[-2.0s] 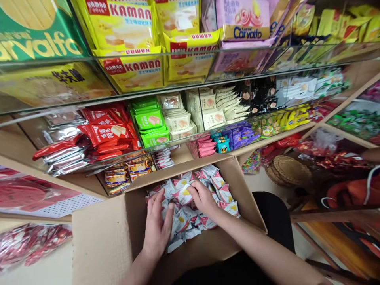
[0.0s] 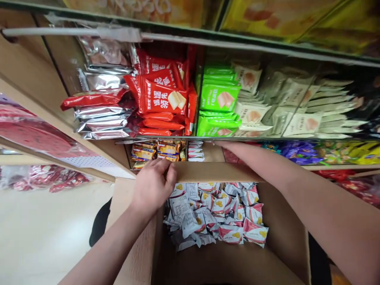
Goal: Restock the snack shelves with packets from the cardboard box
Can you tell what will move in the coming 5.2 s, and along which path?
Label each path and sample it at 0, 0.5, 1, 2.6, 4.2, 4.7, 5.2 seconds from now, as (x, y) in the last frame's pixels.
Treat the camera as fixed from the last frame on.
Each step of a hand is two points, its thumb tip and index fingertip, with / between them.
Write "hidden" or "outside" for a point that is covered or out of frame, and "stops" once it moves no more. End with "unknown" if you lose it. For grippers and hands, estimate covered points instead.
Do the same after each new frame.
open cardboard box: (223, 230) (221, 222) (227, 233) (235, 244) (225, 219) (226, 225) (227, 232)
white and pink snack packet: (221, 203) (221, 203) (221, 203) (216, 216) hidden hidden hidden
left hand: (174, 165)/(172, 175) (174, 166)/(172, 175) (173, 166)/(171, 172) (219, 209)/(216, 221) (183, 169)/(178, 178) stops

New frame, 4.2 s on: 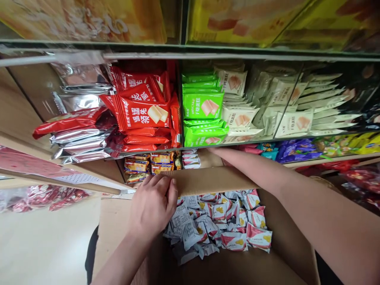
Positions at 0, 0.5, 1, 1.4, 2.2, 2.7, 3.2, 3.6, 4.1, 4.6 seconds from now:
open cardboard box: (223, 234) (224, 240) (226, 248) (229, 247) (238, 260) stops
white and pink snack packet: (218, 211) (218, 211) (218, 211) (211, 209) (245, 249) (240, 256) (235, 240) (236, 244) (239, 246) (239, 246)
left hand: (175, 182)/(172, 192) (174, 183)/(172, 192) (174, 183)/(170, 193) (176, 182)/(170, 191) (232, 218)/(221, 237) (231, 226)/(213, 225) (212, 214)/(211, 218) (217, 218)/(213, 221) (224, 220)/(219, 222) (224, 219)/(221, 221)

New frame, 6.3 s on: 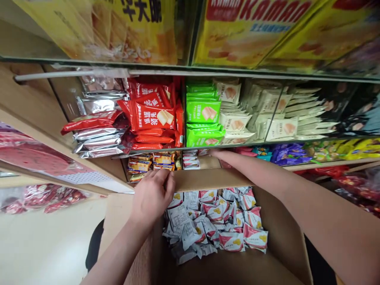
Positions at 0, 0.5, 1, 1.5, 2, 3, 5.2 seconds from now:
open cardboard box: (220, 232) (220, 226) (224, 236) (229, 239) (224, 239) (224, 239) (222, 232)
white and pink snack packet: hidden (203, 153) (206, 153) (214, 151) (214, 151) (214, 151) hidden
white and pink snack packet: (214, 213) (214, 213) (214, 213) (209, 206) (218, 207) (221, 226) hidden
left hand: (173, 175)/(169, 184) (173, 175)/(170, 182) (171, 175)/(170, 180) (173, 173)/(169, 174) (207, 217)/(199, 198) (220, 222)/(218, 228) (172, 181)/(170, 190)

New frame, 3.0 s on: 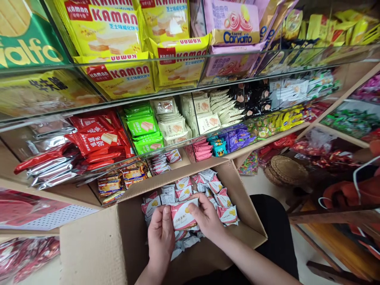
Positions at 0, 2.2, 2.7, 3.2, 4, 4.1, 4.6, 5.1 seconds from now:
open cardboard box: (186, 225) (180, 217) (184, 221) (188, 228) stops
white and pink snack packet: (184, 215) hidden (173, 157) stops
white and pink snack packet: hidden hidden (184, 221) (185, 212) (185, 218) (185, 218) (184, 221) (186, 217)
left hand: (171, 208)/(174, 215) (134, 190)/(135, 199) (134, 189)/(134, 197) (147, 213)/(148, 200) (170, 206)/(171, 215) (170, 206)/(170, 217) (179, 203)/(186, 200) (177, 203)/(177, 192)

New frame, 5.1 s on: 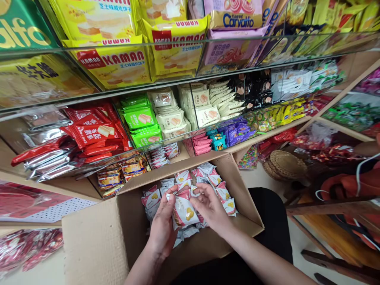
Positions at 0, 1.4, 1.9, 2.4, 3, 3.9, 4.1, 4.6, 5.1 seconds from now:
open cardboard box: (184, 218) (174, 204) (175, 203) (180, 210) (188, 219) (184, 221) stops
white and pink snack packet: (185, 209) (176, 158) (175, 157) stops
white and pink snack packet: (198, 216) (198, 216) (198, 216) (198, 216) (206, 216) (189, 211) (184, 204) (185, 206) (195, 175)
left hand: (175, 195)/(175, 185) (134, 183)/(136, 188) (135, 183)/(137, 188) (134, 182)/(135, 188) (134, 180)/(134, 181) (196, 215)/(192, 203) (184, 207)/(186, 205) (175, 201)/(177, 200) (158, 196)/(157, 187)
right hand: (192, 201)/(194, 191) (170, 160)/(171, 155) unknown

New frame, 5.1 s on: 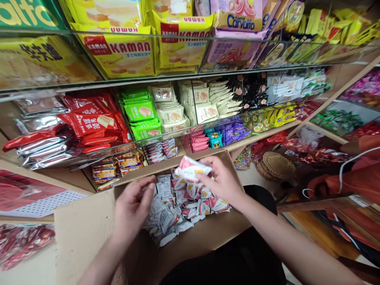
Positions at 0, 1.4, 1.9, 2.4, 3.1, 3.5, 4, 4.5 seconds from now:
open cardboard box: (182, 216) (167, 204) (169, 204) (174, 210) (185, 214) (183, 213) (183, 213) (185, 216)
white and pink snack packet: (193, 169) hidden (171, 153) stops
white and pink snack packet: hidden hidden hidden (190, 175) (204, 171) (195, 171) (181, 202) (190, 160)
left hand: (156, 188)/(155, 179) (134, 173)/(134, 181) (133, 173)/(133, 182) (132, 173)/(132, 182) (130, 171)/(129, 178) (156, 187)/(158, 173) (172, 185)/(169, 201) (135, 171)/(133, 180)

